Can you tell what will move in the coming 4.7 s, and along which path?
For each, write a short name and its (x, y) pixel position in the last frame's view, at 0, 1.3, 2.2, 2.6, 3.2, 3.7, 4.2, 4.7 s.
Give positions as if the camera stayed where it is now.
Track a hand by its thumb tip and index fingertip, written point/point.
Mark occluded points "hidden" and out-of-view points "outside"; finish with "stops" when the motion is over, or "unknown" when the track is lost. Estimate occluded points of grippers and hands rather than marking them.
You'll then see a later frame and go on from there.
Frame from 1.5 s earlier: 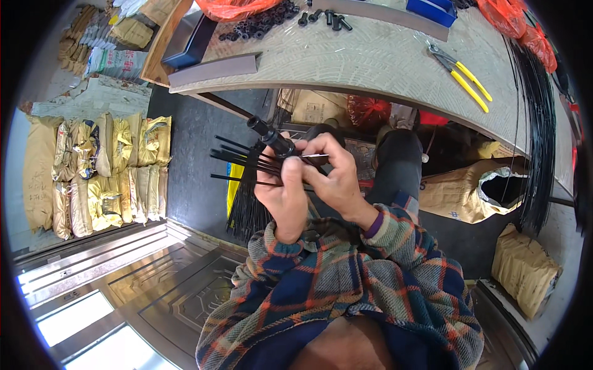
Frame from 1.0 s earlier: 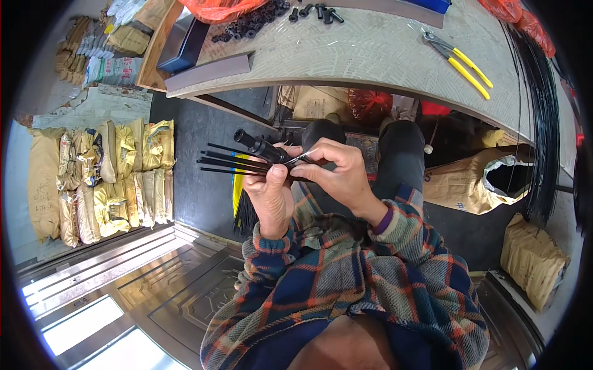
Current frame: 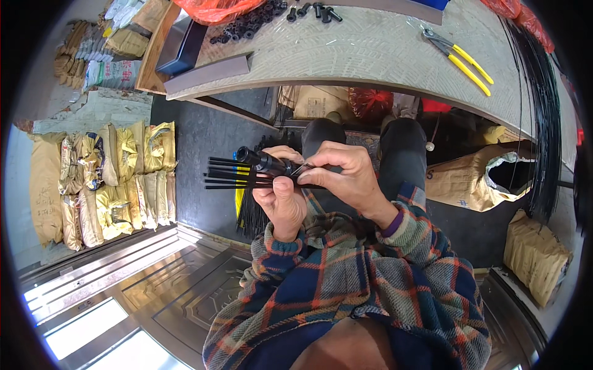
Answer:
black umbrella rib bundle with runner: (269, 171) (291, 174) (345, 166) (344, 167) (360, 179) (336, 208) (350, 217) (330, 204)
yellow-handled pincers: (457, 56) (457, 56) (421, 150) (408, 159) (412, 168) (396, 202) (405, 222) (392, 190)
left hand: (280, 181)/(288, 158) (321, 169)/(309, 156) (360, 172)/(353, 163) (352, 174)/(344, 166) (359, 179)/(353, 163) (363, 229)/(374, 189) (362, 245)/(381, 199) (365, 228)/(363, 181)
right hand: (303, 180)/(306, 170) (317, 176)/(314, 158) (436, 137)/(419, 117) (422, 135)/(411, 128) (438, 169)/(428, 156) (420, 225)/(419, 194) (428, 242)/(416, 215) (414, 200)/(404, 177)

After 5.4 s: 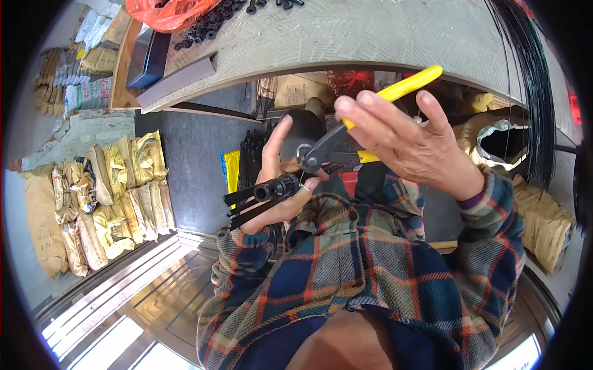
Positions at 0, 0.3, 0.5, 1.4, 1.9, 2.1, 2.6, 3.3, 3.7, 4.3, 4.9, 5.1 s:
black umbrella rib bundle with runner: (271, 192) (261, 188) (261, 183) (272, 192) (267, 184) (266, 177) (276, 160) (240, 151) (238, 155) (271, 136) (265, 125) (262, 121)
yellow-handled pincers: (357, 136) (351, 147) (348, 149) (356, 177) (345, 156) (345, 158) (366, 176) (335, 152) (329, 156) outside outside outside
left hand: (313, 179)/(283, 119) (304, 175)/(268, 115) (304, 168)/(267, 114) (313, 211)/(316, 168) (313, 192)/(304, 153) (299, 194)/(296, 148) (248, 183)/(311, 145) (231, 168)/(280, 142) (236, 175)/(280, 146) (266, 139)/(300, 120) (267, 126)/(291, 112) (266, 122)/(288, 106)
right hand: (374, 135)/(351, 114) (361, 142)/(328, 128) (357, 151)/(339, 134) (379, 184)/(361, 157) (384, 151)/(357, 125) (373, 156)/(353, 137) (390, 205)/(389, 206) (352, 172)/(341, 152) (345, 174)/(316, 136) outside outside outside

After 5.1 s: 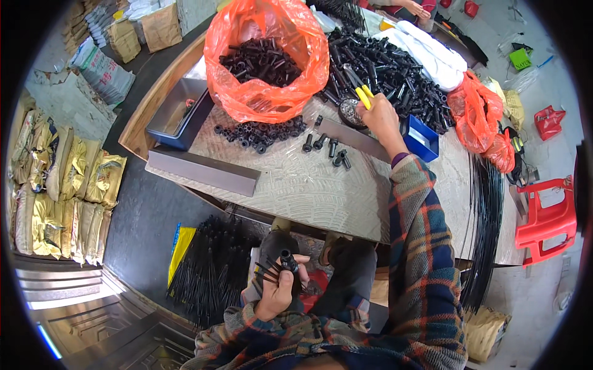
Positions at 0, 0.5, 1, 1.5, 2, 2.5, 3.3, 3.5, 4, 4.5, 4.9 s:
black umbrella rib bundle with runner: (283, 265) (264, 270) (301, 332) (304, 343) (276, 324) (279, 319) (279, 317) (274, 316) (290, 323) (312, 299) (306, 284)
yellow-handled pincers: (361, 91) (395, 181) (377, 325) (380, 342) (350, 314) (346, 312) (338, 309) (336, 313) (362, 321) (396, 215) (407, 212)
left hand: (290, 271)/(306, 259) (270, 277)/(292, 263) (309, 348)/(322, 314) (312, 357)/(325, 326) (288, 335)/(303, 304) (293, 330)/(305, 303) (293, 333)/(298, 291) (283, 332)/(301, 295) (299, 341)/(310, 308) (320, 305)/(314, 292) (226, 249)/(254, 244)
right hand: (361, 105)/(371, 104) (354, 216)/(358, 216) (323, 340)/(330, 327) (321, 348)/(329, 341) (313, 322)/(315, 314) (367, 301)/(352, 290) (359, 305)/(352, 293) (362, 309)/(348, 302) (378, 324)/(368, 319) (394, 223)/(403, 209) (375, 302)/(372, 276)

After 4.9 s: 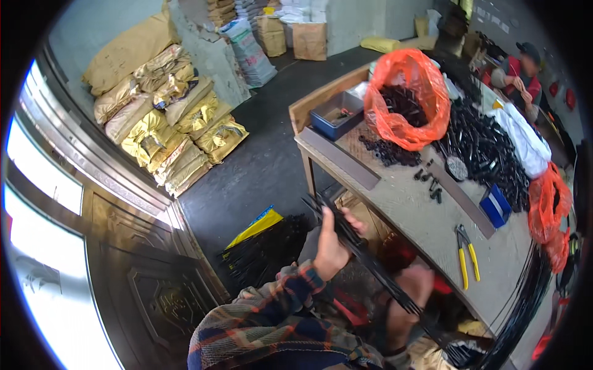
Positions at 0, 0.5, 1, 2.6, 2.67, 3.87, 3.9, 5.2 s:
black umbrella rib bundle with runner: (375, 266) (389, 281) (393, 294) (426, 265) (427, 266) (429, 266) (429, 266) (376, 291)
small black plastic notch hub: hidden hidden hidden (438, 255) (439, 256) (434, 259) (434, 260) (377, 287)
left hand: (334, 211)/(354, 218) (393, 291)/(405, 271) (394, 298)/(400, 290) (428, 271)/(432, 261) (430, 272)/(433, 262) (426, 269)/(432, 254) (426, 268)/(431, 253) (375, 289)/(380, 282)
right hand: (417, 306)/(423, 286) (356, 289)/(357, 283) (385, 301)/(399, 300) (426, 279)/(444, 255) (427, 280)/(444, 255) (432, 266)/(444, 256) (433, 265)/(446, 254) (375, 300)/(385, 289)

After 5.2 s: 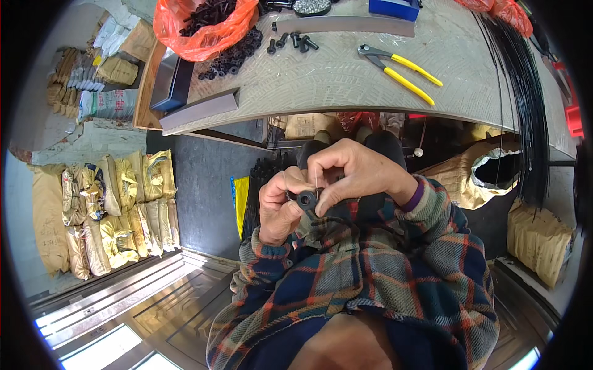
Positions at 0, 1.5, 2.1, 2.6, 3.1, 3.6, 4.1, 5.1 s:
black umbrella rib bundle with runner: (307, 203) (294, 211) (315, 197) (301, 188) (298, 188) (300, 191) (330, 220) (324, 214)
yellow-handled pincers: (397, 70) (397, 70) (397, 70) (390, 65) (365, 147) (366, 172) (387, 217) (387, 197)
small black plastic notch hub: (306, 199) (291, 207) (313, 193) (300, 184) (297, 184) (299, 188) (329, 219) (323, 213)
left hand: (297, 208)/(305, 190) (308, 213)/(295, 190) (326, 210)/(330, 185) (289, 194)/(325, 181) (288, 198)/(317, 186) (293, 203)/(315, 179) (343, 257)/(355, 202) (348, 249)/(351, 188)
right hand: (318, 212)/(322, 190) (315, 201)/(305, 192) (339, 173)/(330, 142) (391, 85)/(406, 69) (384, 144)/(367, 130) (384, 157)/(364, 139) (418, 235)/(403, 219) (407, 198)/(396, 181)

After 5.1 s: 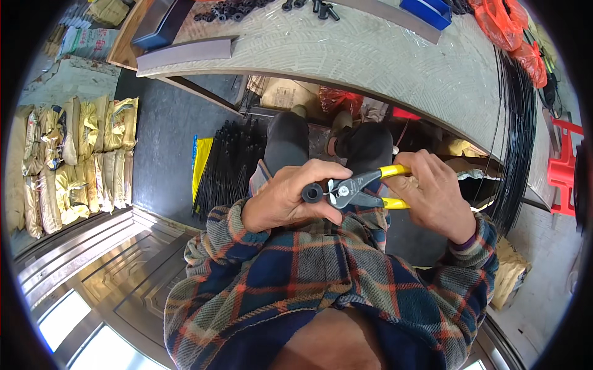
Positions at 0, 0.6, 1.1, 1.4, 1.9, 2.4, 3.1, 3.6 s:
black umbrella rib bundle with runner: (313, 194) (311, 193) (307, 184) (300, 177) (286, 150) (292, 142) (266, 124) (297, 155)
yellow-handled pincers: (377, 188) (371, 191) (367, 183) (361, 170) (365, 106) outside outside (360, 93)
small black plastic notch hub: (312, 192) (309, 192) (306, 182) (299, 174) (286, 147) (292, 140) (265, 121) (297, 152)
left hand: (333, 237)/(349, 171) (328, 231)/(344, 176) (330, 224)/(339, 165) (331, 204)/(328, 154) (284, 155)/(307, 119) (285, 145)/(317, 127) (253, 122)/(294, 112) (290, 158)/(315, 137)
right hand: (398, 194)/(392, 174) (388, 216)/(383, 170) (389, 202)/(378, 171) (385, 182)/(374, 156) (357, 132)/(351, 128) outside (343, 9)/(343, 14) (320, 154)/(318, 145)

